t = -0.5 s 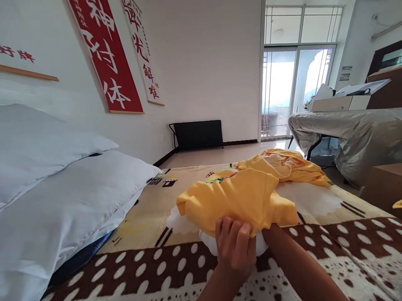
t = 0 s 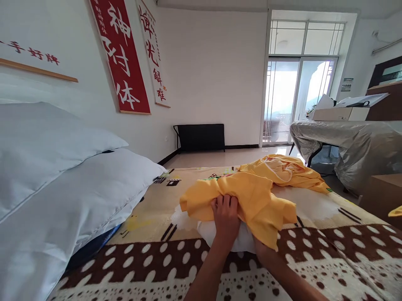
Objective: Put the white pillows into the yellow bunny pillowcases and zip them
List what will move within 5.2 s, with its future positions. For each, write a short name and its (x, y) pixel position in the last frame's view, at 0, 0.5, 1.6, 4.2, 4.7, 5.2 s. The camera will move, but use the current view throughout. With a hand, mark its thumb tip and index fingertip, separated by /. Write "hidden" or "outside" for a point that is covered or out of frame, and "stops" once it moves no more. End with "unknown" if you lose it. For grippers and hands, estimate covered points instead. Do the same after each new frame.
white pillow: (239, 237) (249, 184) (230, 169) (221, 262) (223, 231) (226, 175)
yellow pillowcase with carrot print: (242, 201) (242, 135) (233, 208) (212, 220) (203, 221) (170, 186)
left hand: (230, 202)/(234, 202) (232, 161)/(241, 160) (166, 155)/(172, 152) (121, 211)/(131, 203) (160, 192)/(156, 191) (178, 51)/(163, 62)

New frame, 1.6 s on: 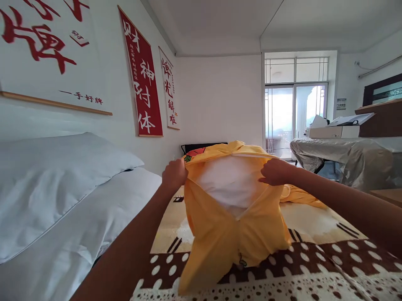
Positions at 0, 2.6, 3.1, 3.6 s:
white pillow: (231, 184) (223, 275) (226, 243) (226, 187)
yellow pillowcase with carrot print: (234, 219) (216, 232) (207, 233) (184, 193)
left hand: (181, 171)/(185, 170) (146, 215)/(151, 211) (174, 201)/(170, 202) (194, 113)/(185, 116)
right hand: (261, 178)/(269, 176) (312, 197)/(299, 195) unknown

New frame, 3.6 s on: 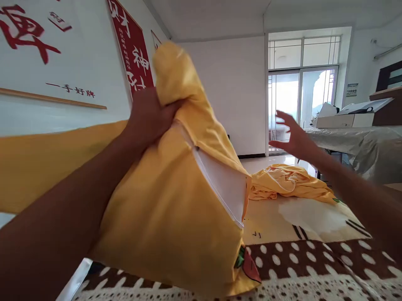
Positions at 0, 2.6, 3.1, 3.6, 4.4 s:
white pillow: (225, 186) (249, 213) (241, 222) (235, 228) (214, 240)
yellow pillowcase with carrot print: (176, 196) (244, 258) (237, 259) (232, 259) (234, 245)
right hand: (268, 147)/(275, 117) (237, 180)/(235, 177) unknown

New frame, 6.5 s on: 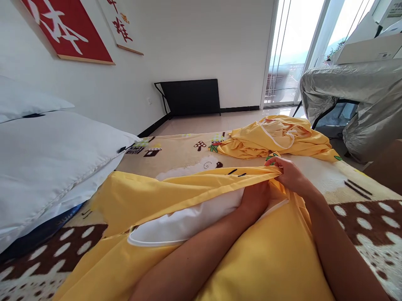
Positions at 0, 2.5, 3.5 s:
white pillow: (188, 222) hidden (177, 234)

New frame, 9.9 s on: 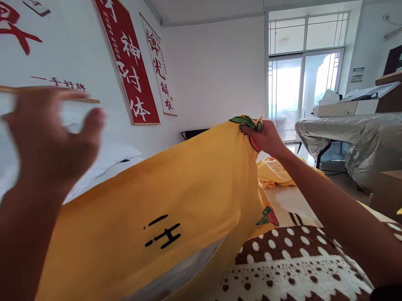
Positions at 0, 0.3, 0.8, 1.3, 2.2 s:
white pillow: (185, 272) (183, 274) (198, 247) (207, 246) (204, 275)
yellow pillowcase with carrot print: (179, 217) (192, 211) (186, 213) (202, 203) (200, 224)
left hand: (157, 109)/(138, 89) (249, 131)/(238, 131) (237, 117)/(233, 123) (262, 129)/(248, 133) (178, 204)/(178, 201)
right hand: (243, 126)/(253, 135) (243, 120)/(248, 128) (254, 221)/(253, 216) (263, 207)/(258, 202) (267, 235)/(259, 226)

